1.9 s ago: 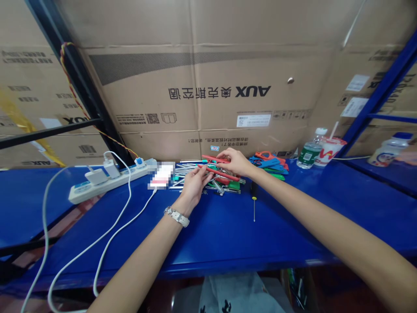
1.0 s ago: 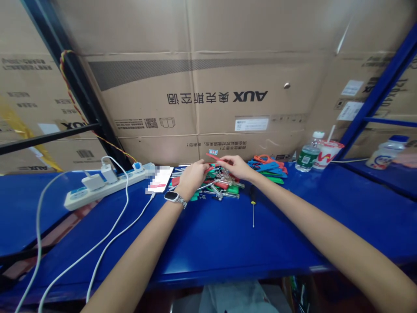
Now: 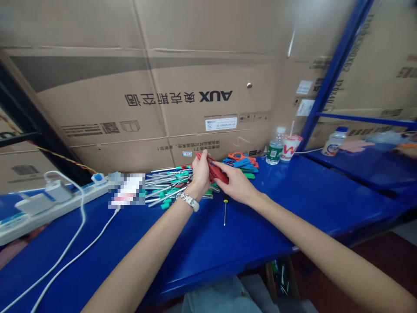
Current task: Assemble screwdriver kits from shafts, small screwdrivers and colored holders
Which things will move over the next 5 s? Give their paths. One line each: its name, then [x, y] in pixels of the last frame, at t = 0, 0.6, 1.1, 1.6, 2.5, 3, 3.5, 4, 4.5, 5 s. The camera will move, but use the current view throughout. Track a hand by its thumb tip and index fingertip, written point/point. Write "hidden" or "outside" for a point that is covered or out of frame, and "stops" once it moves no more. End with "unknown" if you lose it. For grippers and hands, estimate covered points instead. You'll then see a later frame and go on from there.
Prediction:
black and yellow screwdriver: [225, 203] [225, 203] [225, 203] [225, 203] [225, 203] [227, 201] [214, 182] [203, 182] stops
red plastic handle half: [214, 173] [231, 158] hidden hidden hidden hidden hidden hidden hidden hidden
red plastic handle half: [219, 171] [235, 155] hidden hidden hidden hidden hidden hidden hidden hidden
blue plastic tool handle: hidden hidden [213, 167] [199, 169] [196, 205] [198, 219] [198, 214] [194, 213] [194, 214] [185, 227]
silver metal shaft: hidden hidden hidden hidden hidden [110, 254] [107, 252] [103, 252] [100, 254] outside
left hand: [207, 149]/[207, 156] [227, 156]/[224, 153] [209, 163]/[213, 162] [195, 187]/[201, 185] [196, 209]/[199, 197] [202, 223]/[199, 210] [209, 218]/[203, 211] [206, 217]/[201, 209] [207, 217]/[201, 210] [201, 196]/[198, 191]
right hand: [216, 179]/[210, 164] [240, 160]/[232, 152] [226, 163]/[219, 161] [206, 174]/[206, 170] [197, 206]/[197, 207] [223, 196]/[227, 191] [210, 180]/[219, 175] [198, 187]/[212, 178] [194, 193]/[200, 184] [196, 193]/[195, 191]

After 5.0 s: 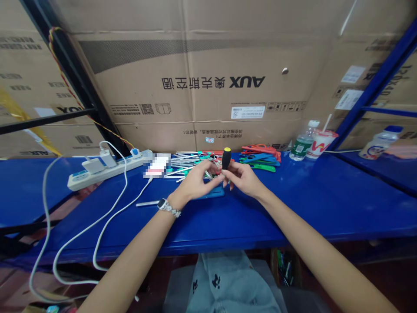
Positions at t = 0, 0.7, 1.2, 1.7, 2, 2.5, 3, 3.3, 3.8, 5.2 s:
left hand: [223, 177]/[220, 172] [225, 151]/[223, 149] [232, 157]/[226, 151] [234, 157]/[226, 151] [230, 154]/[225, 153] [227, 153]/[223, 149] [232, 158]/[230, 158] [229, 154]/[230, 147] [226, 153]/[226, 147] [229, 155]/[223, 150]

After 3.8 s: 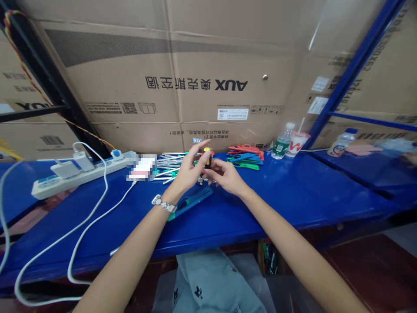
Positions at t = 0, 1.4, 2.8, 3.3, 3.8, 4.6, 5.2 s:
black and yellow screwdriver: [208, 163] [207, 161] [208, 161] [208, 161] [230, 178] [227, 180] [226, 177]
blue plastic tool handle: [196, 199] [196, 199] [196, 199] [196, 199] [196, 199] [198, 198] [194, 178]
green plastic collar: [171, 217] hidden hidden hidden hidden hidden [174, 202]
silver metal shaft: [115, 251] [115, 251] [115, 251] [115, 251] [120, 233] [118, 242] [181, 243]
left hand: [212, 153]/[212, 147] [216, 155]/[209, 150] [213, 158]/[207, 150] [210, 154]/[205, 151] [210, 188]/[210, 188] [212, 186]/[210, 188] [205, 158]/[205, 162]
right hand: [202, 172]/[206, 173] [202, 171]/[209, 171] [202, 171]/[205, 168] [204, 171]/[206, 173] [227, 175]/[233, 182] [223, 179]/[230, 182] [203, 162]/[202, 166]

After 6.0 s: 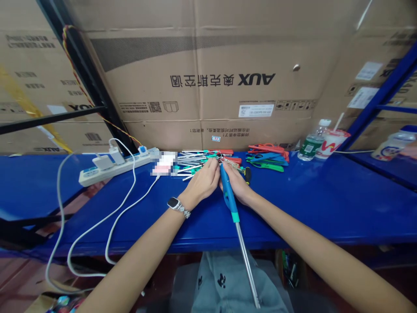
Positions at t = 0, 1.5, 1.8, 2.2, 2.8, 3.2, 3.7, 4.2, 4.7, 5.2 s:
blue plastic tool handle: [227, 189] [228, 191] [228, 191] [228, 191] [228, 191] [227, 191] [234, 186] [231, 179] [229, 162] [231, 198]
green plastic collar: [235, 217] [235, 219] [235, 218] [235, 219] [234, 219] [233, 218] [238, 211] [224, 198] [210, 159] [215, 170]
silver metal shaft: [247, 261] [250, 266] [249, 263] [248, 267] [245, 267] [245, 264] [247, 254] [212, 232] [193, 155] [201, 149]
left hand: [219, 168]/[218, 174] [221, 168]/[218, 174] [219, 164]/[217, 174] [220, 167]/[218, 173] [221, 167]/[219, 174] [220, 165]/[218, 172] [213, 170]/[210, 175] [209, 173]/[213, 171] [210, 154]/[209, 160] [218, 156]/[213, 170]
right hand: [220, 160]/[218, 172] [221, 161]/[220, 168] [220, 161]/[220, 166] [221, 161]/[219, 166] [221, 161]/[220, 166] [220, 161]/[219, 166] [229, 155]/[227, 161] [235, 153]/[234, 159] [237, 158]/[241, 164] [211, 173]/[211, 180]

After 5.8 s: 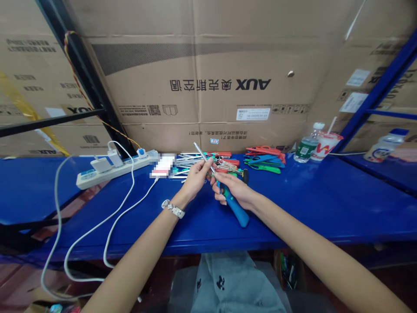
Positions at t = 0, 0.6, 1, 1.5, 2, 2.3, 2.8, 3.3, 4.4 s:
blue plastic tool handle: [234, 204] [239, 207] [238, 206] [237, 208] [235, 209] [238, 209] [237, 206] [232, 198] [225, 183]
green plastic collar: [212, 172] [216, 173] [219, 174] [209, 160] [204, 153] [204, 154] [190, 146] hidden hidden
silver metal shaft: [203, 156] [207, 157] [209, 156] [208, 158] [210, 164] [211, 165] [213, 157] [207, 155] [202, 146]
left hand: [216, 158]/[216, 168] [219, 160]/[218, 171] [223, 166]/[220, 174] [214, 153]/[217, 159] [199, 141]/[204, 144] [202, 145]/[206, 146] [197, 138]/[197, 144] [195, 161]/[200, 158] [220, 168]/[219, 162]
right hand: [211, 173]/[213, 182] [212, 171]/[213, 180] [216, 165]/[220, 184] [214, 168]/[215, 180] [213, 168]/[215, 180] [214, 170]/[217, 180] [217, 167]/[219, 177] [212, 164]/[214, 172] [211, 173]/[208, 158]

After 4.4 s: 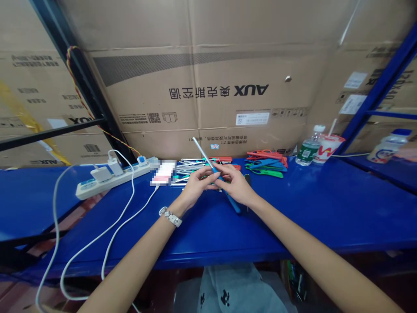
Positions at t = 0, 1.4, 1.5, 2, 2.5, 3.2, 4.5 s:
blue plastic tool handle: [227, 190] [218, 160] [218, 160] [223, 165] [217, 161] [209, 158] [208, 157]
silver metal shaft: [203, 153] [191, 149] [192, 152] hidden hidden hidden hidden
left hand: [221, 175]/[220, 169] [212, 155]/[207, 158] [211, 156]/[206, 159] [210, 158]/[206, 161] [201, 151]/[198, 156] [196, 148]/[194, 153] [198, 148]/[196, 151]
right hand: [212, 180]/[209, 165] [214, 161]/[213, 162] [213, 161]/[213, 163] [216, 154]/[215, 163] [214, 157]/[210, 157] [211, 156]/[208, 157] [211, 150]/[208, 149]

